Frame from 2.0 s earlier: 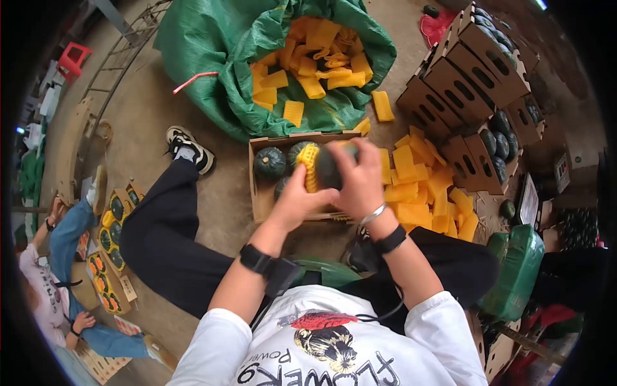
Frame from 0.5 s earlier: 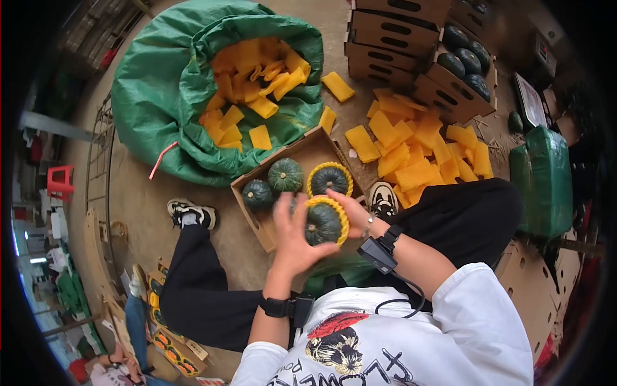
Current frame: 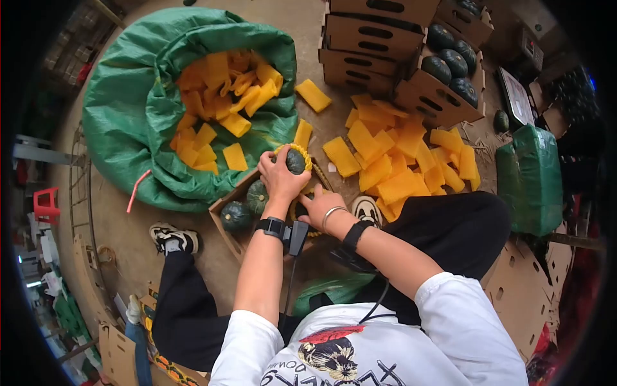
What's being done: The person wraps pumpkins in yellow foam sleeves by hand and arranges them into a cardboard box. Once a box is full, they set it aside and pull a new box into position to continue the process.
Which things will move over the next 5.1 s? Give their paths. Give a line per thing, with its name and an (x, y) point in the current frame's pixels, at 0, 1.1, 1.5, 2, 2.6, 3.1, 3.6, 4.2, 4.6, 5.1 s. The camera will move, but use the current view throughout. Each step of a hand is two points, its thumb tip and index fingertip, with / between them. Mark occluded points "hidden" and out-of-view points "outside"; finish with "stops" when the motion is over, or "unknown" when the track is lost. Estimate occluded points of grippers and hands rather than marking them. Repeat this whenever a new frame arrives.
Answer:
dark green pumpkin: (293, 162) (283, 178) stops
dark green pumpkin: (267, 237) (267, 237) (267, 237) (265, 237) (277, 258) (268, 260) (275, 263) (256, 242) (261, 245) (262, 247)
yellow foam net sleeve: (300, 156) (283, 178) stops
yellow foam net sleeve: (340, 156) (319, 151) (294, 264) (230, 257) (248, 261) (263, 267) (279, 263) (257, 241) (260, 245) (261, 244)
left hand: (307, 172)/(289, 147) (270, 182)/(254, 165) (293, 296)/(292, 280) (225, 257)/(225, 250) (269, 284)/(249, 252) (263, 276)/(237, 258) (291, 280)/(264, 247) (272, 254)/(255, 229) (274, 261)/(249, 236) (292, 293)/(286, 273)
right hand: (303, 220)/(306, 200) (322, 146)/(318, 134) (293, 247)/(288, 242) (260, 253)/(262, 235) (264, 235)/(264, 228) (274, 250)/(273, 241) (266, 238)/(256, 254) (305, 188)/(303, 185) (356, 175)/(354, 172) (305, 295)/(303, 287)

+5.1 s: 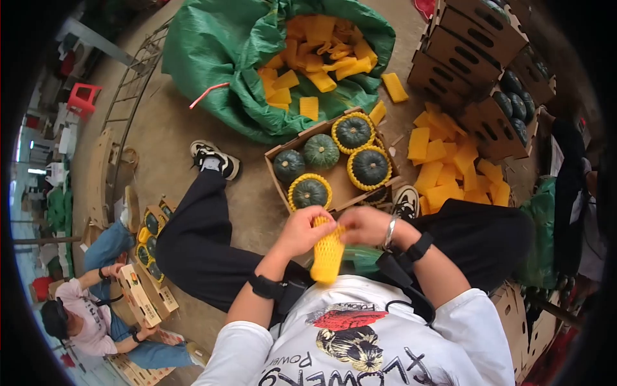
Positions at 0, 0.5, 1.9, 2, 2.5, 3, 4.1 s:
dark green pumpkin: (289, 166) (289, 166) (311, 203) (308, 205) (302, 194) (302, 195) (287, 159)
yellow foam net sleeve: (328, 250) (316, 197) (314, 202) (313, 205) (302, 196) (304, 195) (289, 157)
left hand: (336, 231)/(336, 210) (309, 209)/(303, 191) (314, 215)/(297, 180) (312, 214)/(292, 182) (305, 198)/(284, 181) (308, 200)/(285, 182) (300, 173)/(293, 144)
right hand: (346, 238)/(346, 231) (339, 183)/(335, 178) (333, 182)/(338, 175) (330, 195)/(330, 183) (322, 209)/(323, 176) (329, 194)/(328, 177) (312, 210)/(294, 188)

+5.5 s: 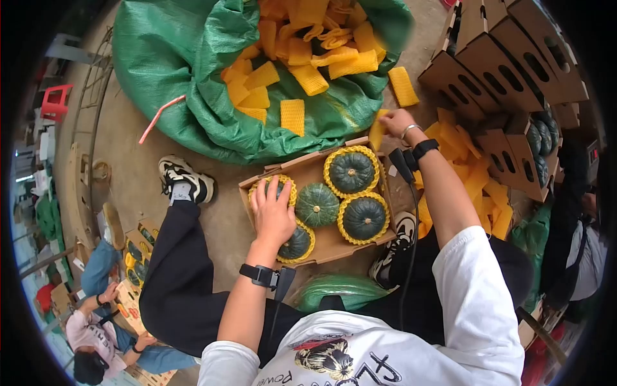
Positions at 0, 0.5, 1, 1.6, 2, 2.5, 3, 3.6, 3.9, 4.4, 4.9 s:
lighter green striped pumpkin: (316, 205) (316, 205) (316, 205) (307, 215) (336, 264) (310, 311) (314, 273) (326, 278) (309, 228) (321, 206) (314, 209)
yellow foam net sleeve: (378, 129) (314, 311) (312, 292) (278, 247) (256, 269) (282, 296) (313, 271) (329, 278) (319, 229) (322, 204) (314, 204)
left hand: (292, 207)/(288, 184) (309, 298)/(309, 270) (311, 294)/(306, 277) (278, 246)/(271, 240) (256, 274)/(250, 251) (303, 320)/(303, 273) (307, 285)/(292, 250) (330, 293)/(299, 254) (329, 245)/(302, 199) (332, 227)/(331, 189) (319, 244)/(310, 202)
right hand: (380, 120)/(381, 122) (312, 294)/(310, 276) (325, 300)/(325, 289) (322, 230)/(301, 194) (348, 289)/(332, 218) (327, 322)/(326, 273) (342, 246)/(342, 235) (354, 239)/(323, 243) (344, 208)/(346, 190) (352, 201)/(344, 191) (321, 218)/(318, 198)

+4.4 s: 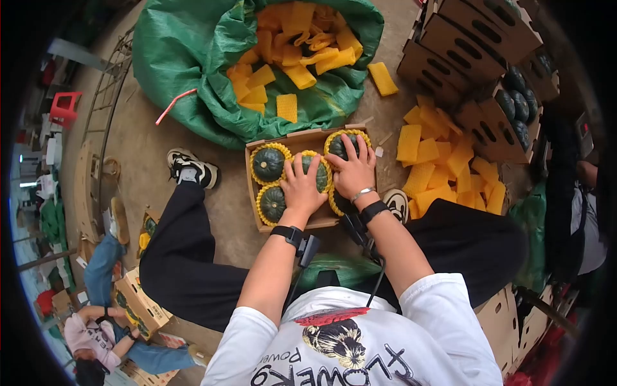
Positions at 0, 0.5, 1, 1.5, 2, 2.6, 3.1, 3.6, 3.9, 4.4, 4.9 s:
dark green pumpkin: (274, 204) (274, 204) (274, 200) (286, 200) (283, 209) stops
yellow foam net sleeve: (272, 204) (272, 204) (273, 200) (287, 198) (283, 209) stops
yellow foam net sleeve: hidden hidden hidden (424, 178) (416, 183) (353, 219) (311, 248) (309, 224) (316, 211) (325, 199) (332, 205)
yellow foam net sleeve: hidden hidden hidden hidden hidden (433, 178) (433, 178) (433, 178) (433, 178) (431, 167) (395, 187)
left hand: (322, 195)/(318, 157) (310, 210)/(300, 169) (293, 206)/(279, 184) (294, 204)/(279, 184) (274, 192)/(248, 181) (266, 189)/(241, 185) (311, 240)/(309, 230) (304, 224)/(305, 212) (301, 212)/(306, 203) (320, 209)/(315, 201) (330, 215)/(325, 203)
right hand: (338, 168)/(329, 159) (310, 183)/(307, 164) (303, 190)/(293, 167) unknown

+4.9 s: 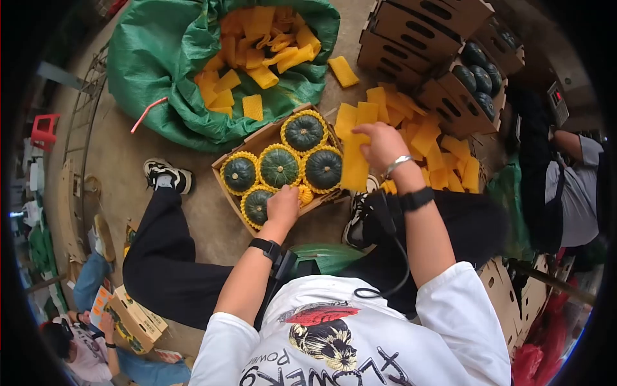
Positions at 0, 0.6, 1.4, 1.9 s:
yellow foam net sleeve: (303, 195) (298, 193) (290, 191) (290, 191)
yellow foam net sleeve: (355, 162) (289, 223) (238, 128) (276, 134)
left hand: (301, 205)/(295, 193) (278, 212)/(281, 207) (239, 143)/(235, 136) (271, 147)/(269, 141)
right hand: (367, 144)/(359, 133) (302, 216)/(298, 211) (268, 151)/(269, 141) (278, 164)/(280, 154)

